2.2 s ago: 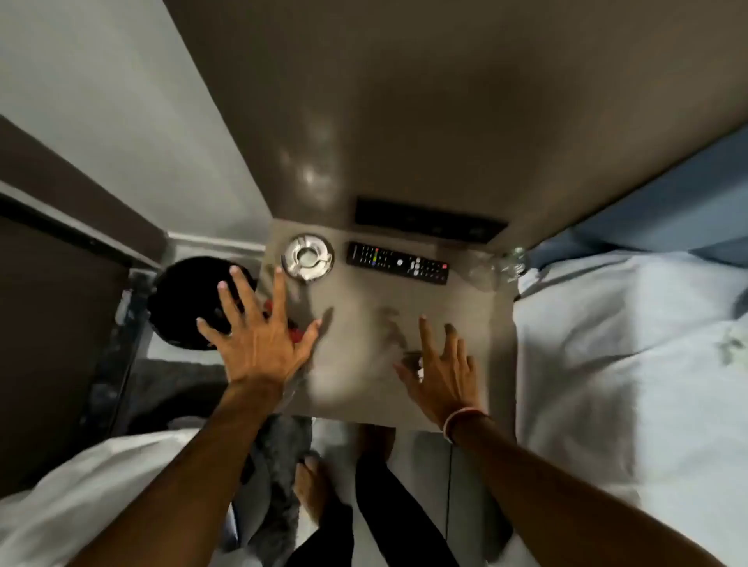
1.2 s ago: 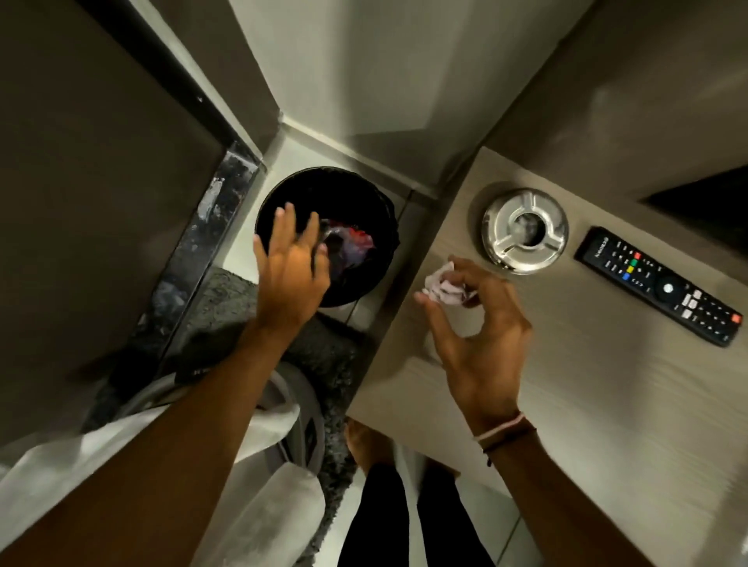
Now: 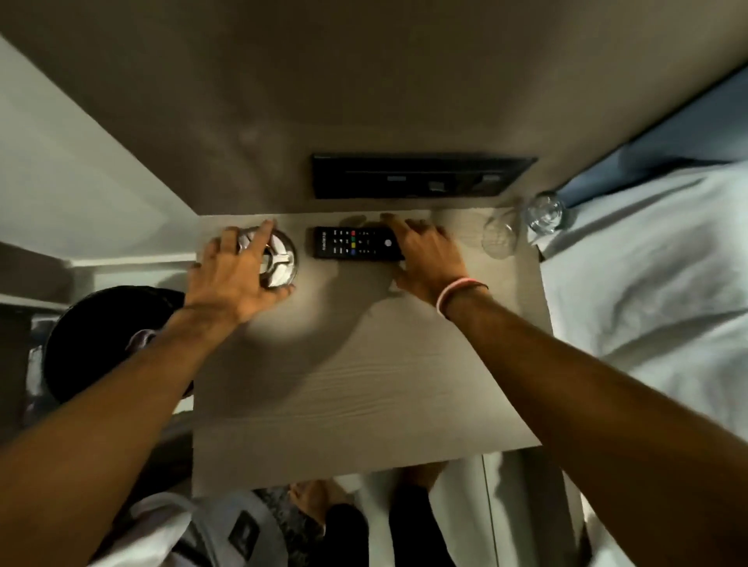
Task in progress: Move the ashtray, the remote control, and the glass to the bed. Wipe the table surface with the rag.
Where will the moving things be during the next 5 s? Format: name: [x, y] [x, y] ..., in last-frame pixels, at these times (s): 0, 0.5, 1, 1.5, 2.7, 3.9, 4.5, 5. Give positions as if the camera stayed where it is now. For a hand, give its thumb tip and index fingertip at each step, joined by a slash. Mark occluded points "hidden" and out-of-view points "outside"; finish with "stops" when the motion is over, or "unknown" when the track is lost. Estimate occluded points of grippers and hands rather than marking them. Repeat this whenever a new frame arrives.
round steel ashtray: [268, 257] [352, 277] outside outside stops
black remote control: [380, 243] [449, 364] outside outside stops
clear drinking glass: [522, 223] [522, 223] [522, 223] [522, 223] outside hidden hidden hidden
left hand: [295, 287]/[268, 215] [378, 333]/[373, 232] outside outside outside unknown
right hand: [394, 271]/[388, 217] [435, 382]/[465, 363] outside outside outside outside outside [564, 392]/[581, 360]

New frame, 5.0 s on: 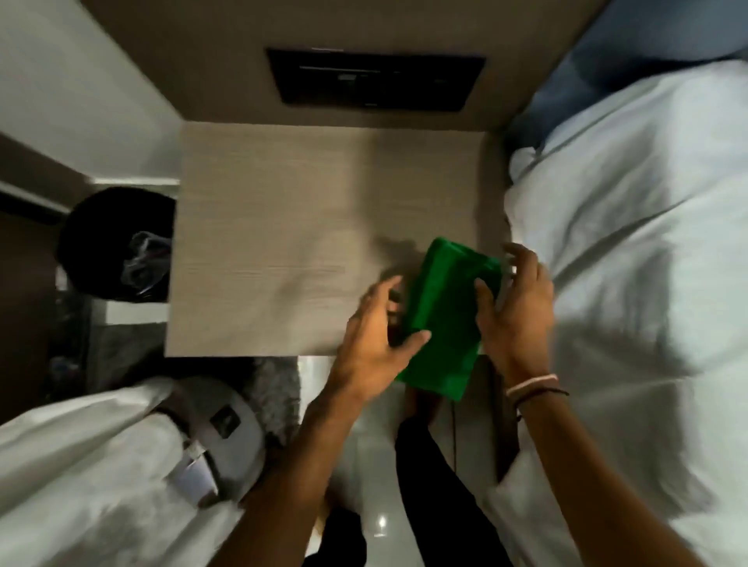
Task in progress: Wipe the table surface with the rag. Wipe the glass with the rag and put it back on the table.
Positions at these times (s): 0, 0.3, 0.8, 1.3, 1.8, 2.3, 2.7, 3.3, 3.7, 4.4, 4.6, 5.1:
clear drinking glass: hidden hidden hidden hidden hidden hidden outside outside outside [301, 218] [313, 216] [318, 205]
green rag: [449, 318] [476, 294] [184, 275] [450, 241] [272, 168] [183, 232] [224, 221] [224, 221] [224, 221] [203, 180] [285, 157] [299, 128]
left hand: [430, 337]/[402, 280] [317, 295]/[296, 259] [147, 273]/[117, 225] [227, 236]/[195, 181] [161, 219]/[123, 169] [136, 211]/[101, 155] [469, 141]/[458, 39] outside [421, 192]/[423, 124] [193, 192]/[201, 158] [264, 196]/[288, 157] [274, 178]/[308, 141]
right hand: [484, 283]/[505, 257] [447, 297]/[483, 267] [154, 296]/[161, 253] [444, 230]/[469, 207] [246, 167]/[277, 136] [170, 217]/[196, 184] [622, 136]/[654, 108] outside [730, 175]/[653, 170] [307, 204]/[305, 212] [350, 187]/[315, 194] [332, 167]/[313, 168]

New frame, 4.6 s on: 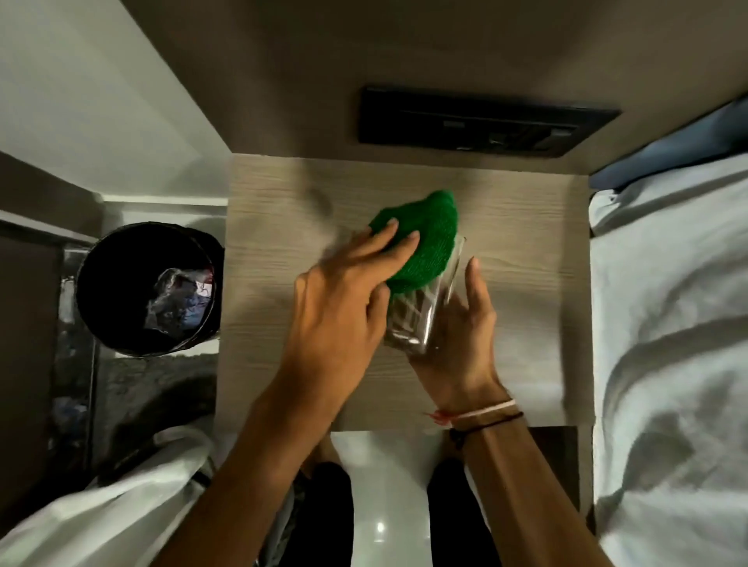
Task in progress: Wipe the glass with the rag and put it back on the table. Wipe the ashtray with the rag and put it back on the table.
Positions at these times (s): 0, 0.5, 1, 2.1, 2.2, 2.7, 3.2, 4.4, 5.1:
round steel ashtray: outside outside outside outside outside outside outside [407, 231] [309, 211]
clear drinking glass: [423, 298] [449, 300] [442, 306] [586, 199] [591, 191] [580, 190] stops
green rag: [415, 242] [453, 217] [458, 232] [515, 307] [544, 298] [636, 265] outside [324, 255] [233, 338]
left hand: [373, 280]/[408, 233] [397, 266]/[446, 223] [430, 264]/[472, 243] [469, 327]/[510, 316] [494, 319]/[536, 308] [553, 281]/[608, 269] outside [247, 318]/[322, 238] [180, 402]/[237, 332]
right hand: [464, 261]/[406, 257] [469, 252]/[417, 235] [486, 258]/[425, 246] [604, 183]/[545, 183] [595, 187]/[546, 180] [605, 204]/[536, 193] outside [449, 192]/[361, 207] [361, 189]/[328, 205]

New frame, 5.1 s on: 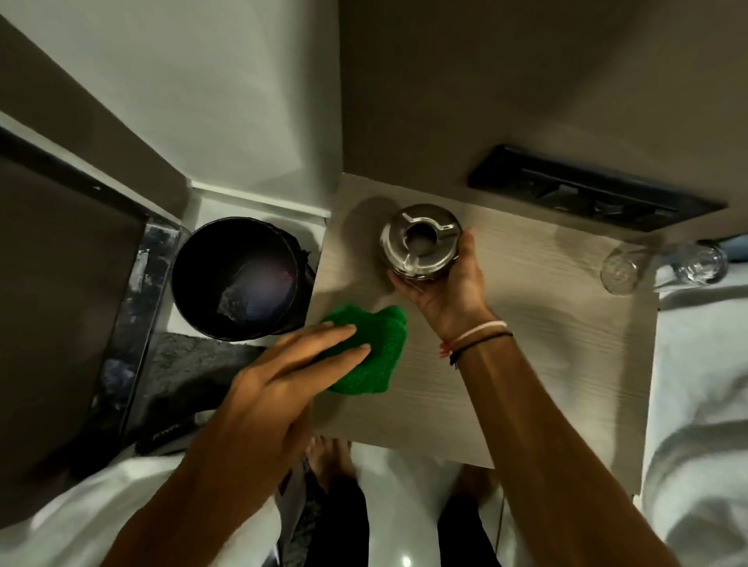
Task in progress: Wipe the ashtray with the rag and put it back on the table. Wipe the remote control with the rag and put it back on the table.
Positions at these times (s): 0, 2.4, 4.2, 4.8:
round steel ashtray: [421, 242] [476, 247] [476, 247] hidden
black remote control: hidden [592, 313] [530, 232] hidden
green rag: [362, 348] [670, 477] [462, 320] [364, 529]
left hand: [297, 395]/[364, 343] [582, 475]/[705, 485] [413, 369]/[477, 323] outside/[228, 345]
right hand: [465, 230]/[424, 236] [588, 303]/[576, 295] [556, 275]/[555, 274] outside/[303, 536]

